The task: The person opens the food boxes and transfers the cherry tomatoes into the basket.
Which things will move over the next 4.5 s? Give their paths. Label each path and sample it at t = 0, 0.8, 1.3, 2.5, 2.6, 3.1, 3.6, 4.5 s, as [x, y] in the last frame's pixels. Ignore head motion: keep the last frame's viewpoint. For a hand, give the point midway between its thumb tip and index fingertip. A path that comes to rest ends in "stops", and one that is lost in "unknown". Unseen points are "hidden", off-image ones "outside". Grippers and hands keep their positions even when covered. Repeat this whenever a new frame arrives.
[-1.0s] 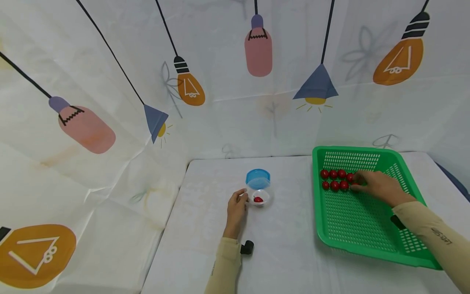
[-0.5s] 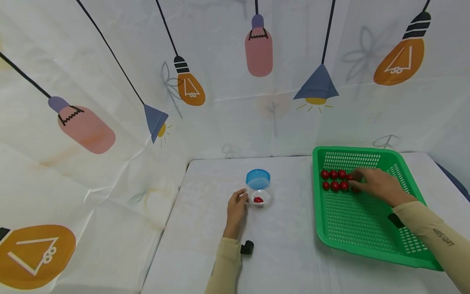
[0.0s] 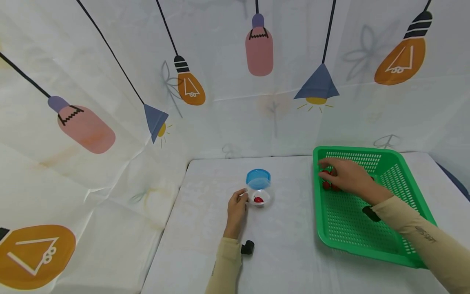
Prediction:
red cherry tomato: [258, 200] [258, 200] [258, 200] [256, 199] [256, 199] [256, 199] [255, 195] [274, 173]
right hand: [322, 172] [268, 188] [258, 192] [256, 203] [255, 203] [256, 204] [254, 199] [273, 175]

